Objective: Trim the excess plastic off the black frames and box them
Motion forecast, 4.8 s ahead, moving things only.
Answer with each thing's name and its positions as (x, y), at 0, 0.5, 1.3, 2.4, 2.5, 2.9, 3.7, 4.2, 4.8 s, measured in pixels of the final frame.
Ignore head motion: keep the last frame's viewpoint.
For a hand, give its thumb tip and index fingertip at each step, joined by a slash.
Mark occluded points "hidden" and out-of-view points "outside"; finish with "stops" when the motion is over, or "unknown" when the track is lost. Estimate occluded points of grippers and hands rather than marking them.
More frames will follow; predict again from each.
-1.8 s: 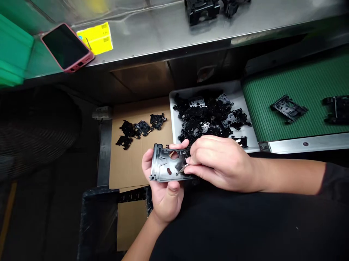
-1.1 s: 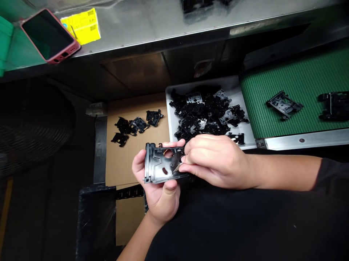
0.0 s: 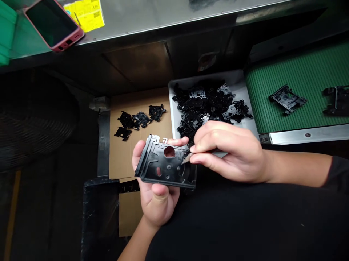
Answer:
black plastic frame: (167, 165) (121, 185) (75, 211) (65, 216) (63, 217) (45, 230) (72, 211) (42, 231) (36, 247)
small utility knife: (204, 154) (169, 172) (114, 193) (104, 196) (107, 193) (102, 204) (123, 215) (103, 229) (70, 233)
left hand: (158, 189)/(140, 145) (101, 216)/(89, 159) (75, 250)/(46, 196) (60, 255)/(38, 198) (51, 259)/(33, 202) outside/(30, 198) (34, 231)/(53, 175) outside/(23, 194) outside/(21, 204)
right hand: (190, 163)/(197, 164) (149, 203)/(151, 168) (84, 224)/(95, 191) (74, 231)/(87, 198) (83, 223)/(89, 198) (69, 227)/(82, 205) (90, 244)/(93, 212) outside/(70, 240) (45, 251)/(38, 216)

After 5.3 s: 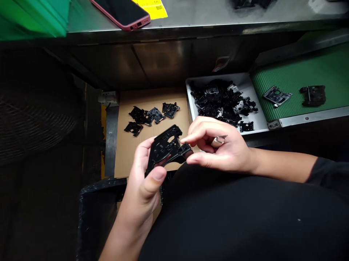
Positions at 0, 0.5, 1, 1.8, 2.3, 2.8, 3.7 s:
black plastic frame: (168, 149) (170, 148) (170, 153) (154, 163) (150, 175) (143, 189) (103, 214)
small utility knife: (219, 141) (217, 139) (215, 140) (212, 151) (209, 158) (198, 167) (172, 187)
left hand: (157, 165)/(161, 138) (159, 155)/(170, 142) (160, 157)/(172, 147) (182, 183)/(127, 144) (178, 204)/(114, 150) (174, 224)/(106, 171) (147, 230)/(66, 193)
right hand: (185, 167)/(185, 150) (187, 167)/(189, 148) (185, 163)/(191, 149) (188, 170)/(180, 160) (185, 185)/(176, 172) (177, 198)/(166, 186) (146, 222)/(136, 205)

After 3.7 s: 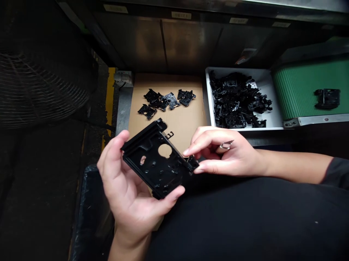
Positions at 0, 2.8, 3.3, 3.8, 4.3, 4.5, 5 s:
black plastic frame: (158, 162) (159, 186) (141, 178) hidden hidden hidden hidden
black plastic frame: (147, 112) (147, 112) (147, 112) (147, 119) (231, 131) (239, 114) (250, 112)
small utility knife: (224, 147) (171, 177) (178, 166) (213, 143) (250, 109) (273, 116) (288, 93)
left hand: (188, 191)/(117, 138) (162, 182)/(159, 183) (139, 140)/(135, 138) (148, 114)/(145, 114) (217, 112)/(221, 116) (248, 110)/(229, 102) (277, 111)/(238, 93)
right hand: (194, 180)/(184, 162) (166, 184)/(167, 184) (170, 174)/(168, 172) (204, 148)/(202, 147) (244, 117)/(234, 114) (263, 98)/(252, 108) (290, 88)/(269, 103)

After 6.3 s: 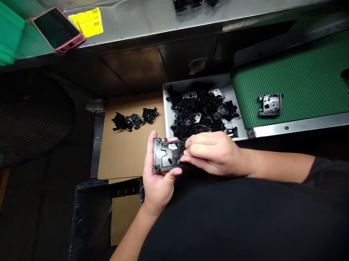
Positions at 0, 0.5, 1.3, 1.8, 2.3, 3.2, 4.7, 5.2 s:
black plastic frame: (170, 154) (169, 160) (171, 169) (146, 171) (144, 155) (153, 162) (26, 235) outside
small utility knife: (181, 159) (206, 138) (207, 134) (207, 139) (200, 143) (202, 143) (118, 197) (79, 214)
left hand: (180, 169)/(153, 134) (168, 179)/(153, 134) (189, 208)/(149, 142) (174, 206)/(134, 144) (152, 169)/(155, 141) (156, 160)/(166, 149) (92, 249)/(15, 209) outside
right hand: (184, 161)/(191, 160) (192, 166)/(180, 142) (186, 160)/(171, 128) (186, 168)/(178, 145) (171, 168)/(175, 154) (174, 171)/(181, 154) (102, 228)/(97, 209) (60, 253)/(43, 239)

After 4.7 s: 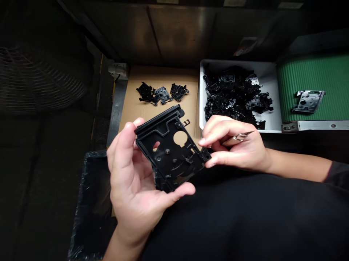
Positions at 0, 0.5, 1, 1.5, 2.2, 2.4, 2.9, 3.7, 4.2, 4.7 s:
black plastic frame: (172, 150) (120, 166) (91, 182) (27, 227) (90, 202) (125, 186) (124, 178) hidden hidden hidden
black plastic frame: (162, 95) (162, 95) (162, 95) (162, 95) (162, 95) (162, 95) (162, 95) (160, 93) (180, 105) (212, 131)
small utility knife: (236, 139) (187, 150) (150, 165) (89, 196) (147, 186) (159, 185) (160, 177) (205, 143) (222, 111) (235, 112)
left hand: (195, 190)/(128, 127) (147, 207)/(55, 154) (106, 222)/(19, 178) (77, 243)/outside (133, 185)/(131, 185) (149, 181)/(146, 181) unknown
right hand: (206, 171)/(200, 150) (155, 190)/(149, 170) (122, 206)/(112, 187) (69, 238)/(60, 217) (143, 198)/(144, 193) (157, 196)/(156, 192) (157, 189)/(156, 183) (197, 148)/(196, 145) (211, 115)/(207, 112) (230, 127)/(218, 121)

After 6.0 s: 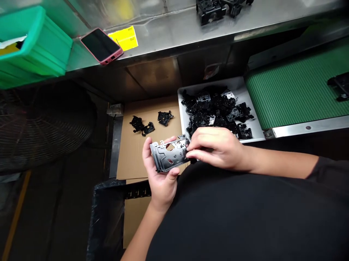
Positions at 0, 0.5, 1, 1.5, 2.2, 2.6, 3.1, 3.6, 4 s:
black plastic frame: (170, 154) (167, 156) (167, 161) (167, 163) (177, 160) (182, 160) (182, 147) (187, 146) (187, 148)
small utility knife: (187, 158) (181, 160) (180, 164) (184, 144) (216, 146) (211, 135) (218, 138) stops
left hand: (177, 169)/(149, 139) (179, 172)/(151, 142) (178, 176)/(154, 144) (166, 183)/(138, 142) (193, 179)/(158, 141) (196, 181)/(160, 143) (182, 162)/(168, 135) (177, 150)/(182, 141) (178, 158)/(178, 139)
right hand: (188, 154)/(189, 154) (180, 160)/(188, 157) (181, 166)/(188, 163) (191, 149)/(185, 147) (197, 174)/(193, 151) (193, 158)/(181, 134) (195, 163)/(194, 144) (195, 152)/(200, 143) (196, 160)/(199, 145)

